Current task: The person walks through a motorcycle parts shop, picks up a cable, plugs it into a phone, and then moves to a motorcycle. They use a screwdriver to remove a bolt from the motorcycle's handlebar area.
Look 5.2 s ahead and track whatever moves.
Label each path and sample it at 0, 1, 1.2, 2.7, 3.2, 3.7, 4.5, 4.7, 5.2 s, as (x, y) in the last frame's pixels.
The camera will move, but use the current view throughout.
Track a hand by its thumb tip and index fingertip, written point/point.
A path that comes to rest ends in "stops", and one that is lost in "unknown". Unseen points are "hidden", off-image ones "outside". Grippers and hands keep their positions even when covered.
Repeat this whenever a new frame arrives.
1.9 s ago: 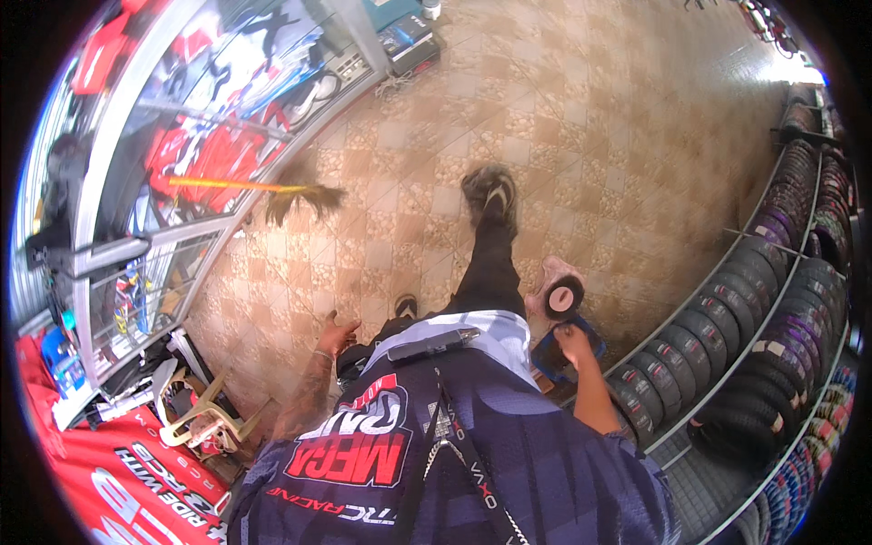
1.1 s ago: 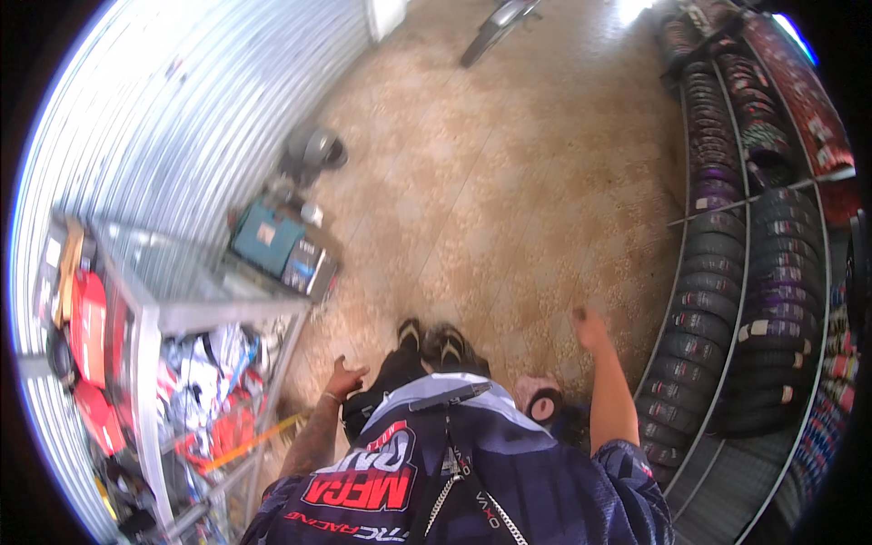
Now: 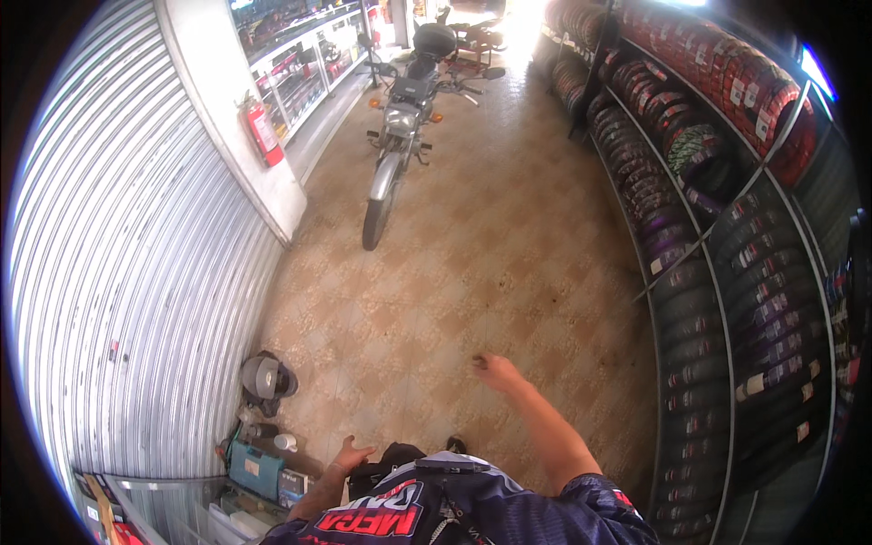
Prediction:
left hand: (374, 451)/(351, 439) (449, 280)/(428, 286) (484, 224)/(463, 227) (529, 113)/(517, 120) (521, 101)/(511, 109) (516, 75)/(507, 82) (512, 69)/(506, 77) (520, 72)/(518, 79) (538, 91)/(542, 103)
right hand: (473, 369)/(479, 360) (578, 329)/(580, 340) (597, 218)/(598, 223) (576, 84)/(578, 86) (584, 122)/(588, 128) (547, 60)/(548, 62) (525, 66)/(524, 68) (509, 59)/(506, 61) (504, 72)/(499, 75)

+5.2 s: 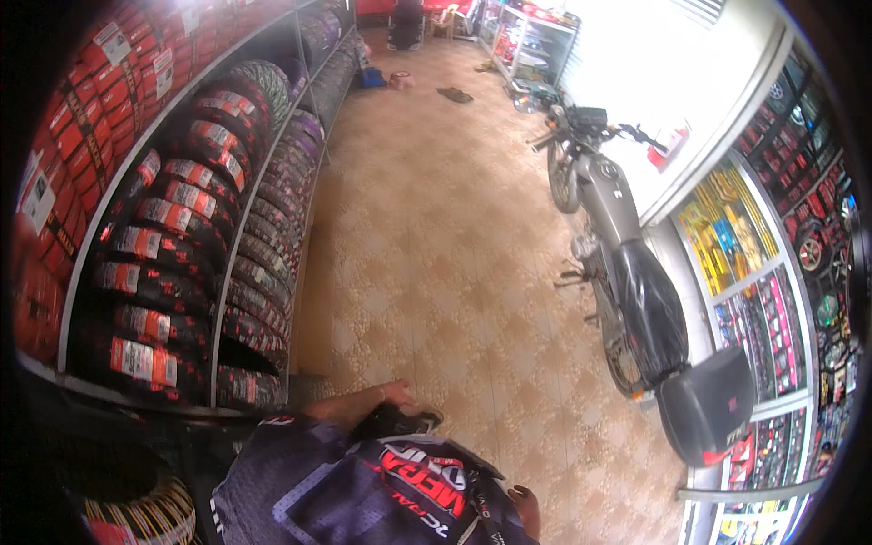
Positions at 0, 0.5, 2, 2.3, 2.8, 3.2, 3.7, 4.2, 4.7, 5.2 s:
left hand: (415, 408)/(403, 387) (379, 366)/(363, 370) (402, 130)/(395, 141) (416, 97)/(407, 103) (423, 80)/(414, 88) (440, 56)/(432, 62) (441, 52)/(437, 58) (446, 42)/(444, 48) (451, 37)/(446, 43) (440, 41)/(437, 48)
right hand: (510, 495)/(518, 490) (544, 431)/(549, 429) (487, 75)/(490, 77) (498, 100)/(503, 104) (503, 111)/(504, 116) (498, 51)/(500, 54) (499, 65)/(503, 70) (518, 15)/(520, 14) (529, 15)/(530, 15) (460, 18)/(457, 18)

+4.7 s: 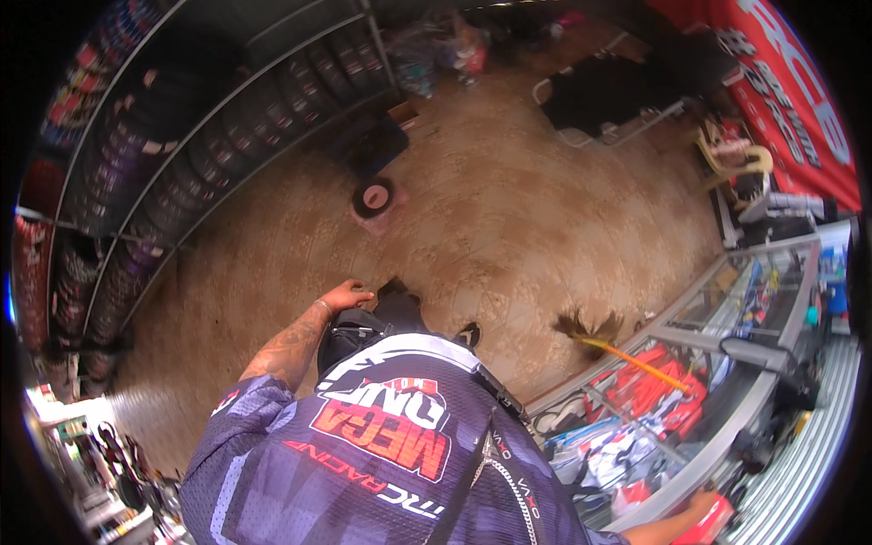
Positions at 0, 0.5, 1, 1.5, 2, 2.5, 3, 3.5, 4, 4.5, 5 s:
screwdriver with black and yellow handle: hidden (560, 254) (452, 149) (390, 100) (271, 142) (227, 175) (157, 281) (135, 310) (117, 338) (106, 360) (118, 337)
left hand: (373, 295)/(362, 286) (355, 267)/(349, 268) (312, 278)/(316, 290) (284, 277)/(294, 295) (264, 306)/(279, 319) (243, 329)/(265, 335) (199, 360)/(216, 365) (170, 386)/(182, 391) (165, 400)/(177, 402) (134, 409)/(144, 415) (134, 419)/(143, 424)
right hand: (712, 486)/(717, 486) (556, 260)/(566, 243) (524, 241)/(530, 234) (382, 106)/(389, 104) (266, 151)/(265, 145) (229, 180)/(231, 179) (158, 282)/(159, 279) (136, 312)/(136, 308) (154, 297)/(158, 291) (106, 362)/(107, 360) (118, 341)/(119, 335)

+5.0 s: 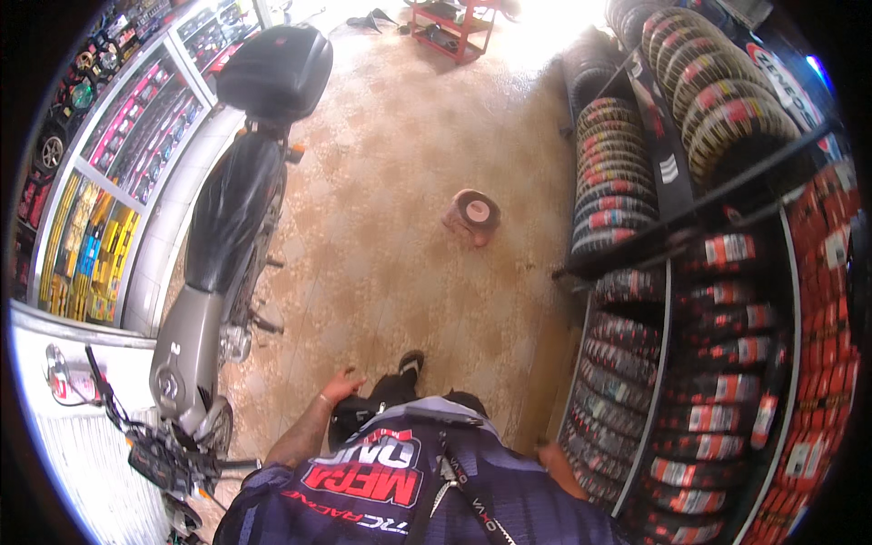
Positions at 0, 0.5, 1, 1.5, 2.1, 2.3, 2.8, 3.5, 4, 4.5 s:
screwdriver with black and yellow handle: (541, 446) (555, 284) (555, 142) (560, 92) (561, 54) (563, 52) (566, 33) (569, 14) (575, 25) (564, 4)
left hand: (365, 381)/(353, 371) (384, 272)/(371, 277) (433, 151)/(418, 160) (444, 116)/(430, 127) (486, 54)/(472, 61) (495, 44)/(483, 50) (498, 32)/(488, 38) (522, 4)/(511, 6) stops
right hand: (534, 446)/(543, 442) (549, 290)/(551, 285) (551, 144)/(554, 142) (557, 194)/(558, 199) (560, 54)/(562, 56) (562, 52)/(564, 54) (574, 86)/(576, 93) (567, 14)/(568, 15) (573, 24)/(576, 27) (563, 4)/(564, 5)

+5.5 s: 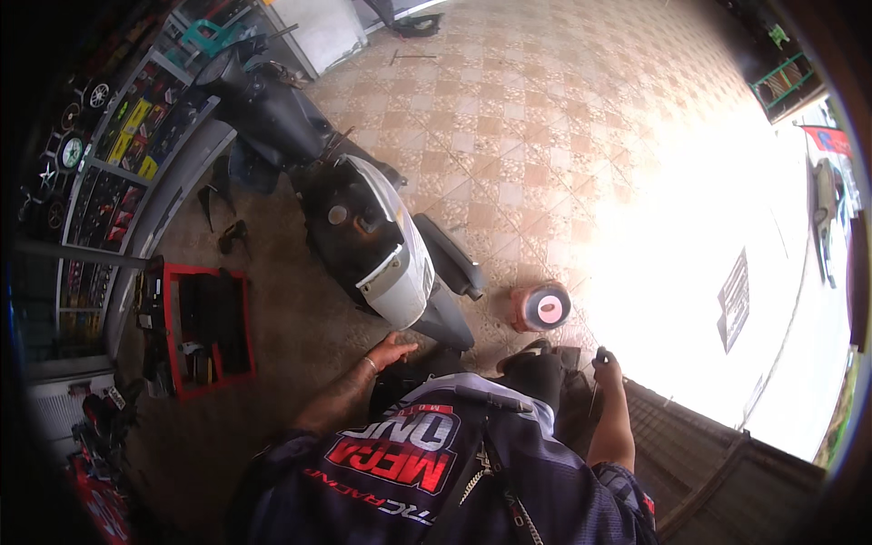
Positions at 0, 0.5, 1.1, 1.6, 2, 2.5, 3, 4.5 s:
screwdriver with black and yellow handle: (601, 358) (642, 341) (589, 129) (651, 170) (545, 55) outside outside (346, 152)
left hand: (418, 347)/(405, 335) (467, 348)/(447, 346) (523, 254)/(500, 253) (501, 222)/(481, 236) (487, 203)/(470, 229) (462, 152)/(450, 184) (424, 151)/(420, 179) (399, 146)/(392, 153)
right hand: (594, 361)/(601, 354) (636, 343)/(637, 340) (585, 126)/(581, 120) (647, 175)/(645, 170) (546, 59)/(537, 56) outside outside (350, 150)/(346, 158)

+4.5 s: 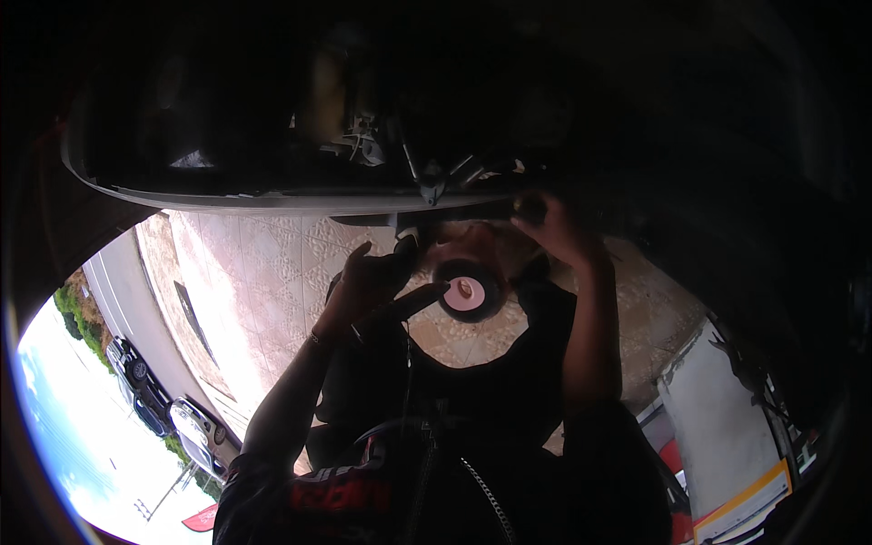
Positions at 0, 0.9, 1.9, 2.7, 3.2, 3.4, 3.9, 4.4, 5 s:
pink plastic stool with black ring on top: (467, 287) (468, 287) (463, 260) (470, 334) hidden hidden hidden hidden hidden
screwdriver with black and yellow handle: (530, 210) (600, 161) (471, 173) (519, 244) (522, 233) (573, 267) (623, 361) (579, 366) (544, 357)
carburetor slide with spring and cable: hidden (409, 190) (409, 190) (466, 173) (476, 157) (484, 154) (499, 168) (506, 173) (510, 161)
left hand: (401, 281)/(407, 259) (479, 254)/(480, 237) (498, 246)/(493, 226) (466, 268)/(477, 202) (467, 222)/(479, 194) (470, 219)/(477, 201) (491, 229)/(489, 212) (502, 236)/(496, 218) (502, 211)/(492, 198)
right hand: (518, 219)/(524, 197) (571, 158)/(585, 137) (482, 180)/(471, 155) (489, 258)/(476, 234) (483, 238)/(481, 202) (588, 266)/(587, 222) (621, 411)/(664, 382) (566, 409)/(619, 392) (548, 377)/(560, 393)

